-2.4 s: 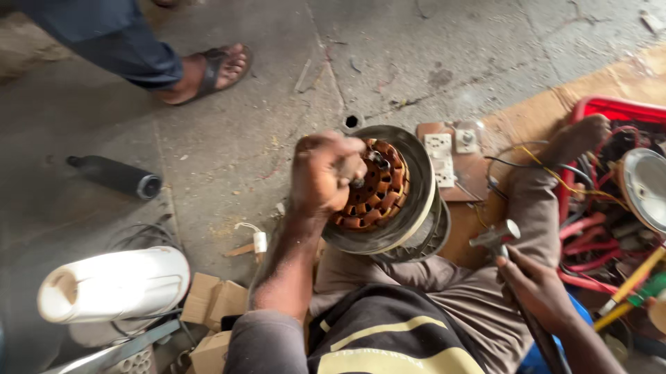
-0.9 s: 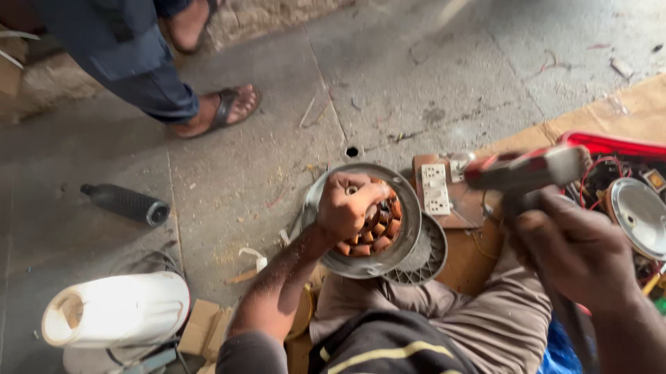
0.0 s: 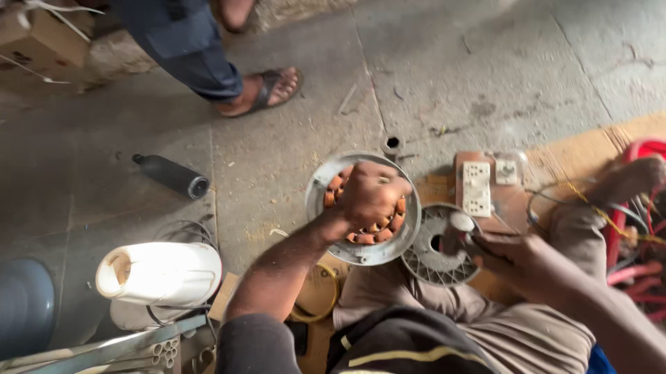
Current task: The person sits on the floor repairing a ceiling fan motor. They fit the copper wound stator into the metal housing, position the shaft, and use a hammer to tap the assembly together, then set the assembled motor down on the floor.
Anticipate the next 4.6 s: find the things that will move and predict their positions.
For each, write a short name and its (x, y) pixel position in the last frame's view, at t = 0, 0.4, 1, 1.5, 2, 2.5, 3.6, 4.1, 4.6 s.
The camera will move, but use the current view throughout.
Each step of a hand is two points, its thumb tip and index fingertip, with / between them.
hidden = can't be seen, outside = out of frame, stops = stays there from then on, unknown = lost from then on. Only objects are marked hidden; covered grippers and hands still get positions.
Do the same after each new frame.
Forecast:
copper wound stator with shaft: (365, 206) (368, 209) (363, 214) (357, 217) (342, 213) (343, 213) (360, 209) (355, 214) (343, 209)
round metal motor housing: (363, 210) (367, 213) (362, 216) (353, 219) (339, 218) (340, 216) (358, 212) (353, 218) (352, 218)
hammer with dark handle: (484, 249) (509, 234) (511, 210) (545, 235) (469, 260) (464, 240) (494, 250) (528, 202) (523, 287)
left hand: (404, 193)/(403, 195) (398, 188)/(387, 199) (391, 185)/(392, 197) (375, 183)/(376, 192) (369, 184)/(368, 195) (379, 187)/(374, 197) (387, 177)/(382, 191) (378, 174)/(373, 187) (337, 146)/(328, 155)
right hand: (474, 251)/(478, 249) (492, 206)/(480, 205) (499, 196)/(504, 210) (523, 202)/(512, 180) (448, 250)/(444, 249) (451, 246)/(445, 248) (476, 236)/(478, 233) (559, 186)/(528, 201) (494, 249)/(485, 236)

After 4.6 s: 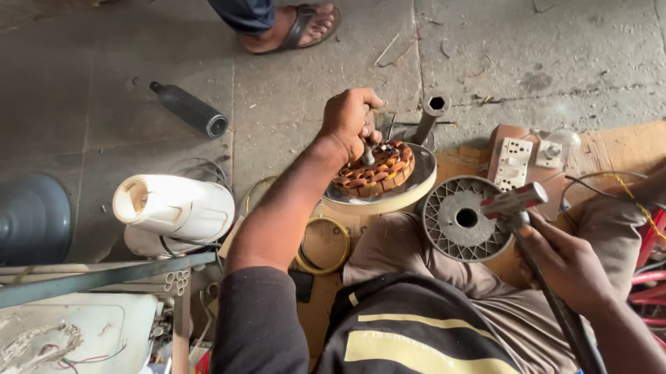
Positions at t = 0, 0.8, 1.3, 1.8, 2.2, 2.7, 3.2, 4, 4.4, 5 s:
copper wound stator with shaft: (373, 169) (375, 160) (386, 166) (450, 207) (451, 203) (457, 206) (447, 199) (459, 215) (450, 226) (462, 223)
round metal motor housing: (381, 180) (387, 174) (399, 176) (449, 208) (452, 207) (456, 209) (447, 202) (457, 219) (447, 229) (461, 226)
hammer with dark handle: (546, 275) (530, 297) (524, 301) (558, 324) (552, 317) (660, 283) (618, 283) (599, 290) (623, 279) (663, 299)
left hand: (377, 100)/(366, 109) (357, 117)/(339, 127) (360, 116)/(348, 129) (488, 207)/(473, 216) (503, 200)/(471, 204) (492, 208)/(472, 219) (482, 189)/(467, 196) (495, 210)/(475, 219) (487, 226)/(485, 232) (494, 217)/(483, 222)
right hand: (524, 234)/(515, 218) (510, 251)/(497, 236) (504, 250)/(492, 236) (562, 272)/(549, 270) (553, 259)/(547, 244) outside/(651, 228) (599, 265)/(592, 240) (600, 247)/(590, 231) (606, 253)/(598, 232) (655, 267)/(642, 241)

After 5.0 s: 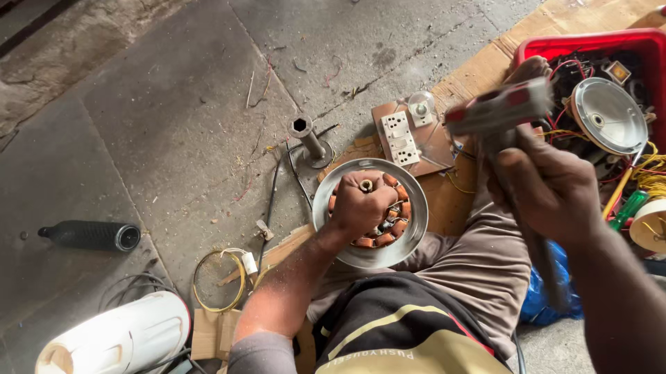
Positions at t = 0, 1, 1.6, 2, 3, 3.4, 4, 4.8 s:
copper wound stator with shaft: (369, 210) (370, 209) (357, 214) (369, 205) (364, 212) (369, 210) (375, 200) (380, 209)
round metal motor housing: (369, 213) (364, 214) (349, 215) (364, 211) (372, 219) (368, 213) (374, 204) (381, 213)
hammer with dark handle: (526, 192) (506, 196) (465, 214) (496, 216) (506, 258) (501, 277) (506, 241) (529, 191)
left hand: (391, 190)/(383, 201) (389, 198)/(381, 208) (369, 204)/(356, 213) (379, 188)/(372, 201) (354, 164)/(342, 172) (391, 197)/(392, 201) (401, 175)/(400, 196) (406, 196)/(406, 206)
right hand: (507, 171)/(492, 155) (485, 194)/(475, 178) (451, 209)/(447, 189) (482, 186)/(473, 201) (483, 199)/(472, 187) (481, 216)/(474, 208) (472, 208)/(465, 187) (507, 175)/(500, 149)

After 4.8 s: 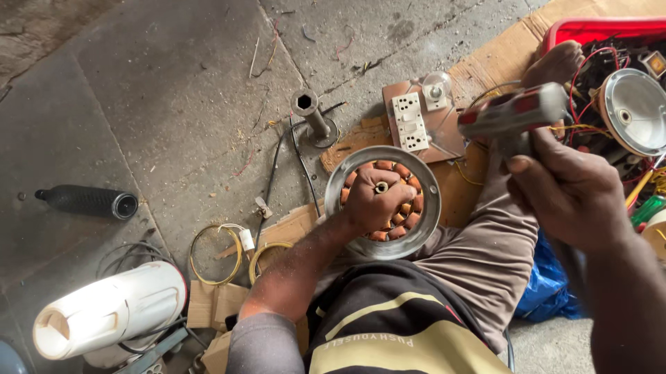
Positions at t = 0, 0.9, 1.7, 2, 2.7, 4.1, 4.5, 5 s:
copper wound stator with shaft: (381, 201) (329, 175) (420, 199) (422, 202) (433, 186) (392, 197) (389, 197) (436, 206)
round metal motor housing: (382, 203) (277, 208) stops
hammer with dark handle: (541, 192) (461, 244) (459, 267) stops
left hand: (410, 189)/(409, 199) (274, 152)/(281, 182) (379, 154)/(371, 182) (395, 152)/(403, 155) (419, 215)/(411, 184) (368, 203)/(371, 187) (379, 211)/(378, 184) (439, 258)/(428, 211)
right hand: (521, 176)/(517, 147) (435, 209)/(444, 188) (461, 191)/(415, 168) (470, 201)/(422, 166) (487, 187)/(453, 181) (432, 208)/(411, 195) (441, 194)/(403, 193) (482, 193)/(462, 187)

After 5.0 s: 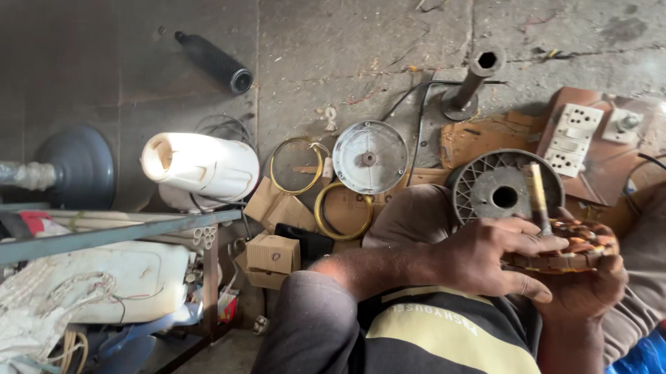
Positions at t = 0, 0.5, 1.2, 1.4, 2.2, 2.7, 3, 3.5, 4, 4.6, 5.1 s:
copper wound stator with shaft: (555, 247) (538, 244) (489, 180) (493, 76) (484, 62) (485, 61) (494, 53) (494, 51) (487, 51) stops
hammer with dark handle: (538, 319) (538, 319) (538, 319) (538, 319) (586, 281) (611, 222) (637, 130) (537, 56) (540, 54) (531, 102) (552, 125)
left hand: (534, 302)/(553, 249) (487, 225)/(500, 229) (456, 190)/(463, 178) (462, 100)/(468, 96) (466, 75)/(455, 58) (469, 77)/(447, 41) (502, 94)/(449, 21) (507, 92)/(472, 21) (495, 86)/(485, 14) (499, 80)/(488, 14) (515, 90)/(470, 12)
right hand: (617, 263)/(593, 245) (584, 279)/(552, 208) (594, 258)/(585, 239) (573, 250)/(585, 240) (568, 262)/(568, 255) (618, 233)/(592, 232) outside/(624, 180) (547, 65)/(537, 102) (538, 65)/(532, 108) (532, 80)/(529, 90) (517, 84)/(510, 113)

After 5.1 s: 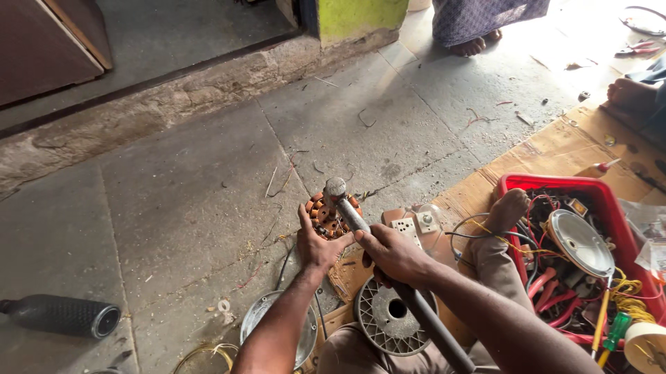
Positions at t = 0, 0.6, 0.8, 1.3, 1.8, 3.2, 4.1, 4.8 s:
hammer with dark handle: (393, 272) (382, 237) (395, 234) (389, 206) (448, 234) hidden (479, 295) (475, 279)
left hand: (362, 232)/(307, 197) (367, 226)/(309, 195) (366, 227)/(320, 194) (357, 218)/(315, 185) (372, 236)/(319, 199) (369, 231)/(321, 190) (362, 237)/(336, 200) (341, 213)/(338, 195)
right hand: (361, 234)/(368, 250) (378, 212)/(381, 229) (395, 199)/(393, 220) (404, 196)/(403, 213) (470, 197)/(459, 211) (414, 195)/(409, 206) (467, 267)/(465, 285) (467, 262)/(465, 278)

